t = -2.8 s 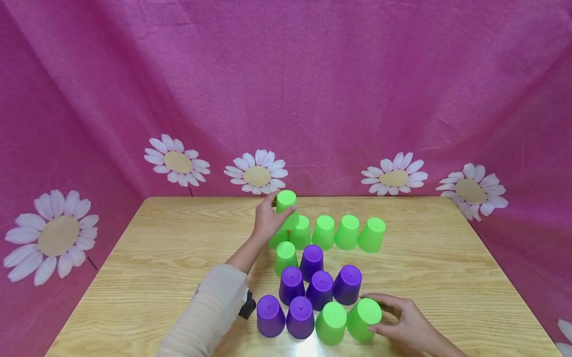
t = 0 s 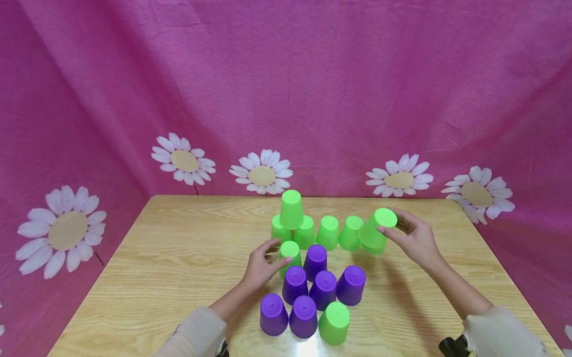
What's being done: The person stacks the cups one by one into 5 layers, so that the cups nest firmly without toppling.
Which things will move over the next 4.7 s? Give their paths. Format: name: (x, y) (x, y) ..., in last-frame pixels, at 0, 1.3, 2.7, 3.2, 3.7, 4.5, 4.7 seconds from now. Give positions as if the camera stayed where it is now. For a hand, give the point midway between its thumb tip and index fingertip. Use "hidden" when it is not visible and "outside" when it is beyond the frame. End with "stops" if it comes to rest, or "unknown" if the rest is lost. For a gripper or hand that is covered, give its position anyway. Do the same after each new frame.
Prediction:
green plastic cup: (378, 228) (375, 213) stops
green plastic cup: (290, 256) (289, 255) (284, 244) (288, 236) (302, 232) (316, 217) (322, 215)
left hand: (290, 245) (296, 246) (293, 232) (296, 225) (308, 220) (322, 208) (327, 205)
right hand: (382, 218) (378, 200) (390, 237) (379, 259) (358, 291) (341, 310) (339, 311)

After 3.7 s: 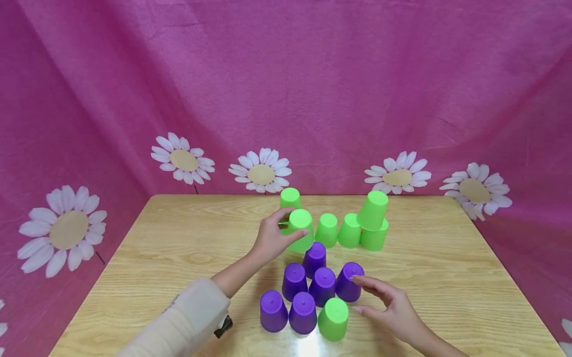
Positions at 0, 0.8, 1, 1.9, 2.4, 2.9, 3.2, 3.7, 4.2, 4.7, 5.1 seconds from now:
green plastic cup: (300, 229) (315, 214) (320, 213) (323, 208) (322, 206) (322, 205) (322, 205) (318, 206) stops
green plastic cup: (333, 318) (333, 318) (333, 319) (334, 320) (335, 321) (339, 320) (342, 314) (350, 301) (356, 270) (356, 249) (353, 240)
left hand: (307, 218) (320, 205) (325, 203) (326, 197) (323, 195) (324, 194) (324, 194) (326, 191) (329, 188) (316, 201) (309, 212)
right hand: (356, 287) (340, 306) (338, 307) (338, 309) (339, 310) (343, 308) (348, 304) (359, 290) (365, 262) (363, 244) (359, 233)

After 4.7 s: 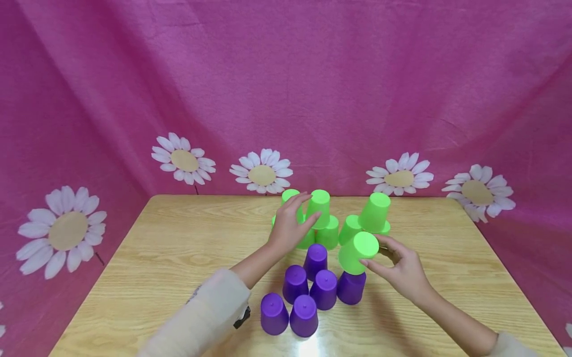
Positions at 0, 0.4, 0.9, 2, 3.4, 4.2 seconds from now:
green plastic cup: (358, 252) (355, 242) (352, 229) (349, 213) stops
left hand: (318, 203) (310, 214) (298, 228) (286, 270) (287, 286) (287, 296)
right hand: (366, 246) (361, 235) (357, 223) (352, 206) (354, 204) (350, 236)

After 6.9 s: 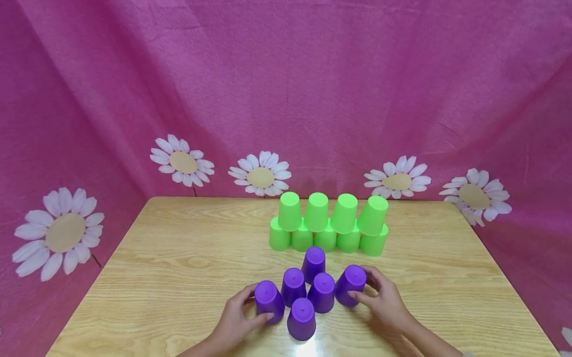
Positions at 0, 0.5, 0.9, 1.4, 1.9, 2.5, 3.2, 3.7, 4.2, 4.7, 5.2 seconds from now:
purple plastic cup: (269, 300) (263, 284) (260, 268) (265, 253) (272, 240) (280, 217) (295, 199) (301, 191) (304, 186) stops
purple plastic cup: (350, 285) (357, 272) (362, 263) (367, 251) (369, 241) (365, 223) (355, 201) (347, 191) (340, 187) stops
left hand: (275, 294) (268, 280) (264, 264) (269, 250) (276, 238) (283, 215) (299, 199) (305, 190) (308, 185) (306, 182) (304, 181)
right hand: (353, 277) (361, 265) (365, 255) (371, 245) (372, 234) (370, 218) (359, 195) (352, 185) (344, 179) stops

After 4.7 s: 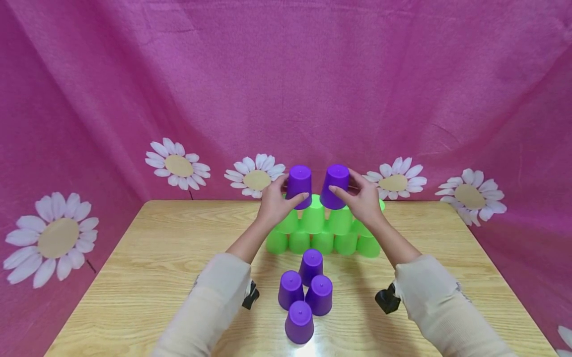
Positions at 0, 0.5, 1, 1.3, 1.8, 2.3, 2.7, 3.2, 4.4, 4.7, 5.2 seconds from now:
purple plastic cup: (319, 295) (319, 295) (319, 295) (319, 295) (319, 295) (319, 295) (319, 295) (319, 295) (322, 295) (323, 295) (332, 291)
left hand: (302, 184) (301, 183) (291, 187) (280, 195) (275, 214) (275, 233) (279, 249) (284, 268) (298, 280) stops
right hand: (338, 178) (340, 179) (353, 180) (358, 194) (357, 222) (353, 240) (348, 257) (338, 276) (326, 290) (326, 291) (336, 287)

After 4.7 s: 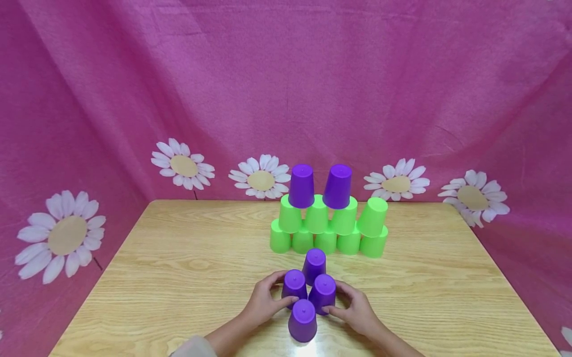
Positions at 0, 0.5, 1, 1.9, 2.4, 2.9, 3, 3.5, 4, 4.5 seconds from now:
purple plastic cup: (323, 294) (332, 290) (347, 274) (361, 241) (369, 219) (372, 203) (372, 200) (371, 190) stops
right hand: (326, 290) (336, 286) (351, 272) (365, 242) (373, 223) (375, 208) (374, 205) (373, 193) (373, 190) (378, 190)

